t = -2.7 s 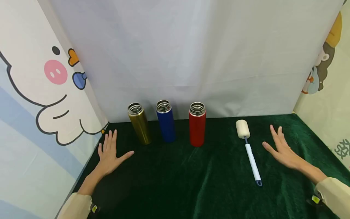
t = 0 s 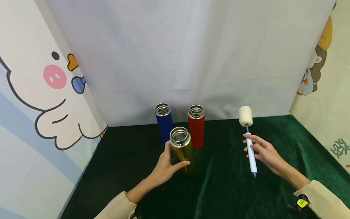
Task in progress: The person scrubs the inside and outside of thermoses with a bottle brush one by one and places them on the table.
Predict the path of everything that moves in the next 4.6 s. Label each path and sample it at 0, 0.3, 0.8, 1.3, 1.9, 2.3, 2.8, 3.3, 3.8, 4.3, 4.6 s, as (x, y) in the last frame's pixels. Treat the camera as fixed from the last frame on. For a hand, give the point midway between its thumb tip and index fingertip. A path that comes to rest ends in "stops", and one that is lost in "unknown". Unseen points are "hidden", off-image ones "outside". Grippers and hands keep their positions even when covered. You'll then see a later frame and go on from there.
gold thermos: (183, 151) (193, 151) (198, 154) stops
sponge bottle brush with light blue handle: (249, 141) (250, 136) (252, 131) (267, 117) (257, 106) (242, 103) (219, 97) (211, 101) (205, 115) (202, 127) (201, 133)
left hand: (180, 147) (189, 147) (194, 149) (196, 148) stops
right hand: (240, 136) (241, 134) (240, 132) (256, 112) (260, 99) (249, 90) (220, 76) (209, 84) (204, 101) (197, 117) (198, 128)

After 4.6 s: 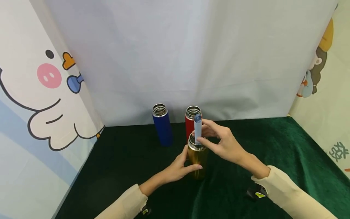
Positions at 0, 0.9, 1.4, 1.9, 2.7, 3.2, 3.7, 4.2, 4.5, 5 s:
gold thermos: (197, 156) (198, 156) (198, 156) (198, 156) (196, 153) (190, 152) stops
sponge bottle brush with light blue handle: (198, 136) (199, 136) (205, 130) (205, 129) (207, 130) (219, 130) (224, 129) (213, 137) (211, 138) (214, 137)
left hand: (195, 150) (195, 150) (195, 150) (195, 149) (191, 152) (183, 154) stops
right hand: (195, 130) (197, 121) (206, 111) (204, 111) (208, 112) (232, 110) (238, 110) (221, 122) (217, 123) (229, 119)

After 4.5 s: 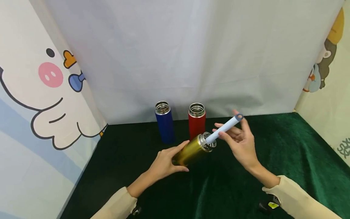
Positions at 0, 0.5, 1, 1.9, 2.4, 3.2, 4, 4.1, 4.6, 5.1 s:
sponge bottle brush with light blue handle: (215, 136) (218, 135) (216, 137) (238, 118) (229, 124) (216, 136) (230, 125) (234, 122) (262, 111) (259, 124)
right hand: (221, 121) (234, 117) (229, 120) (254, 98) (244, 104) (217, 126) (246, 107) (250, 104) (281, 93) (272, 104)

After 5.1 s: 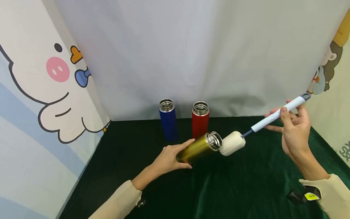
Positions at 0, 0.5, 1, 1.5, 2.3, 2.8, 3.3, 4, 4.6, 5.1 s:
gold thermos: (199, 148) (198, 149) (198, 148) (196, 149) (194, 145) (193, 156) (193, 157) (186, 152) (192, 163) (187, 155)
sponge bottle brush with light blue handle: (263, 123) (256, 119) (267, 124) (255, 124) (263, 123) (254, 121) (227, 134) (228, 160) (225, 133) (228, 162)
left hand: (189, 150) (190, 151) (189, 151) (189, 151) (186, 149) (190, 152) (188, 153) (183, 147) (187, 153) (183, 150)
right hand: (276, 105) (275, 105) (281, 103) (274, 107) (280, 107) (273, 112) (241, 130) (236, 141) (239, 130) (234, 141)

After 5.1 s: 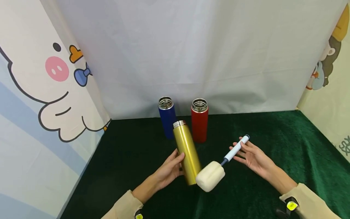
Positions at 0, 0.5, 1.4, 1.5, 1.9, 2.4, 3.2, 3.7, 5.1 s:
gold thermos: (187, 153) (193, 160) (188, 156) (187, 156) (187, 156) (194, 161) (190, 156) (193, 160) (189, 157)
sponge bottle brush with light blue handle: (227, 158) (220, 139) (226, 156) (227, 158) (225, 155) (219, 131) (225, 150) (218, 134) (217, 132)
left hand: (183, 147) (187, 153) (184, 150) (184, 149) (183, 148) (187, 152) (184, 149) stops
right hand: (233, 138) (231, 129) (233, 139) (233, 140) (231, 137) (229, 129) (231, 137) (228, 130) (229, 129)

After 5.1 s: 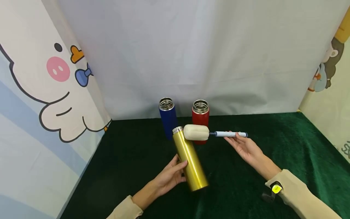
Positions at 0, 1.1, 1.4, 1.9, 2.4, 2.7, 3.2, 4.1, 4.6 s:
sponge bottle brush with light blue handle: (218, 134) (216, 131) (221, 148) (225, 156) (217, 132) (219, 143) (227, 159) (222, 146) (224, 154)
right hand: (230, 130) (227, 128) (230, 137) (229, 139) (228, 129) (231, 134) (230, 137) stops

